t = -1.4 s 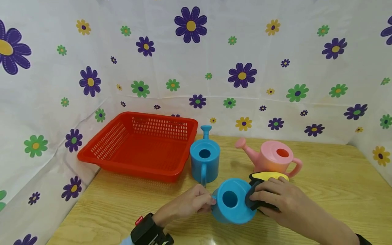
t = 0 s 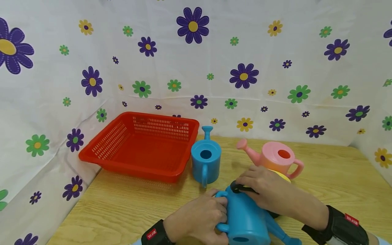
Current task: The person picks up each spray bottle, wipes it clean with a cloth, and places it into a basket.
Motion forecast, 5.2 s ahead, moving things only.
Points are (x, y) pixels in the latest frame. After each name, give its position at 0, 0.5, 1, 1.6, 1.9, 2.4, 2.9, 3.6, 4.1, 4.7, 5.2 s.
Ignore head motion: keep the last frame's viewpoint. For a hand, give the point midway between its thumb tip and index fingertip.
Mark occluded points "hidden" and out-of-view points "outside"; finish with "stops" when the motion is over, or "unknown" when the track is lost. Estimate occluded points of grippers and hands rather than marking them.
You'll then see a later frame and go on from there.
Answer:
blue plastic watering can: (246, 216) (242, 211) (238, 204) (239, 206) (245, 212) (247, 215) (241, 207) (235, 200) (235, 202) (243, 213) (243, 214)
yellow and dark gray cloth: (260, 187) (267, 191) (267, 194) (264, 192) (255, 192) (257, 188) (254, 195) (264, 192) (263, 191) (261, 192) (268, 193)
left hand: (214, 225) (212, 221) (212, 217) (216, 221) (219, 225) (220, 228) (216, 221) (209, 215) (209, 217) (216, 226) (218, 227)
right hand: (229, 186) (230, 214) (234, 225) (236, 214) (235, 192) (240, 186) (237, 197) (239, 222) (240, 220) (245, 193) (248, 183)

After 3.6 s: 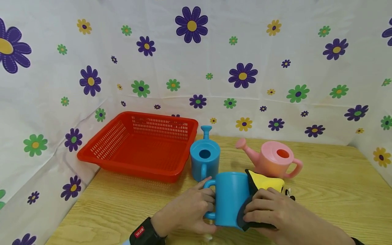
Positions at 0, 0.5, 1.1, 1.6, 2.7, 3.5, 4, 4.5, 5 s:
blue plastic watering can: (233, 200) (234, 202) (242, 213) (242, 214) (234, 199) (234, 200) (238, 207) (237, 208) (234, 206)
left hand: (208, 214) (208, 216) (215, 226) (217, 227) (208, 215) (208, 216) (210, 221) stops
right hand: (238, 222) (239, 220) (244, 192) (247, 183) (248, 224) (247, 217) (249, 199) (252, 187) (253, 200)

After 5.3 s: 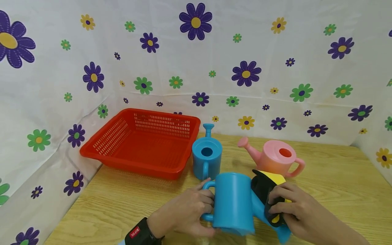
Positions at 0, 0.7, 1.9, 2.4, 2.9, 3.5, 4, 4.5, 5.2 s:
blue plastic watering can: (233, 203) (230, 202) (239, 215) (237, 217) (201, 164) (127, 129) (122, 130) (126, 139) (123, 140)
yellow and dark gray cloth: (268, 193) (272, 200) (269, 196) (274, 199) stops
left hand: (207, 217) (203, 217) (214, 226) (212, 223) (185, 190) (128, 152) (119, 146) stops
right hand: (265, 207) (274, 214) (260, 212) (264, 188) (272, 185) (269, 208) (268, 211) (267, 211) (265, 212)

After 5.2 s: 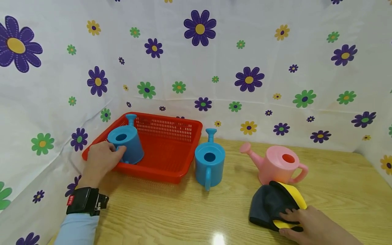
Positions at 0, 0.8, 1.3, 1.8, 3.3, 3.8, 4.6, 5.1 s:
blue plastic watering can: (209, 165) (209, 165) (209, 165) (211, 179) (234, 210) (238, 206) (239, 200) (235, 192)
yellow and dark gray cloth: (277, 206) (282, 214) (285, 220) hidden (269, 216) (268, 221) (268, 210) (272, 219)
left hand: (120, 150) (141, 147) (211, 180) (199, 181) (208, 189) (210, 182) (211, 181) (204, 175)

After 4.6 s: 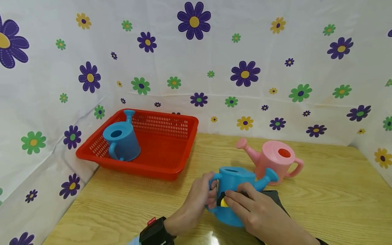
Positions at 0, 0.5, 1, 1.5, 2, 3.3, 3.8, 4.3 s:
blue plastic watering can: (235, 195) (231, 188) (232, 189) (233, 194) (232, 203) (231, 203) (227, 192) (225, 188)
yellow and dark gray cloth: (263, 206) (267, 214) (267, 214) (265, 207) (260, 222) (260, 221) (247, 212) (249, 212)
left hand: (207, 177) (200, 172) (200, 173) (201, 176) (202, 180) (200, 180) (195, 175) (192, 172)
right hand: (220, 199) (211, 222) (211, 223) (216, 211) (225, 193) (228, 193) (218, 202) unknown

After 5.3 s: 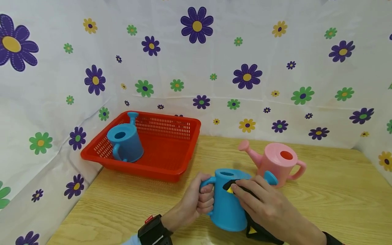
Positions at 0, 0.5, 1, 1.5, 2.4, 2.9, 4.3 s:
blue plastic watering can: (231, 199) (228, 191) (225, 190) (225, 190) (228, 200) (228, 201) (221, 191)
yellow and dark gray cloth: (254, 214) (267, 207) (265, 208) (265, 208) (255, 215) (258, 214) (259, 212)
left hand: (200, 179) (195, 175) (192, 174) (191, 175) (194, 179) (194, 180) (186, 176)
right hand: (225, 192) (219, 215) (219, 228) (220, 227) (230, 200) (234, 190) (228, 213)

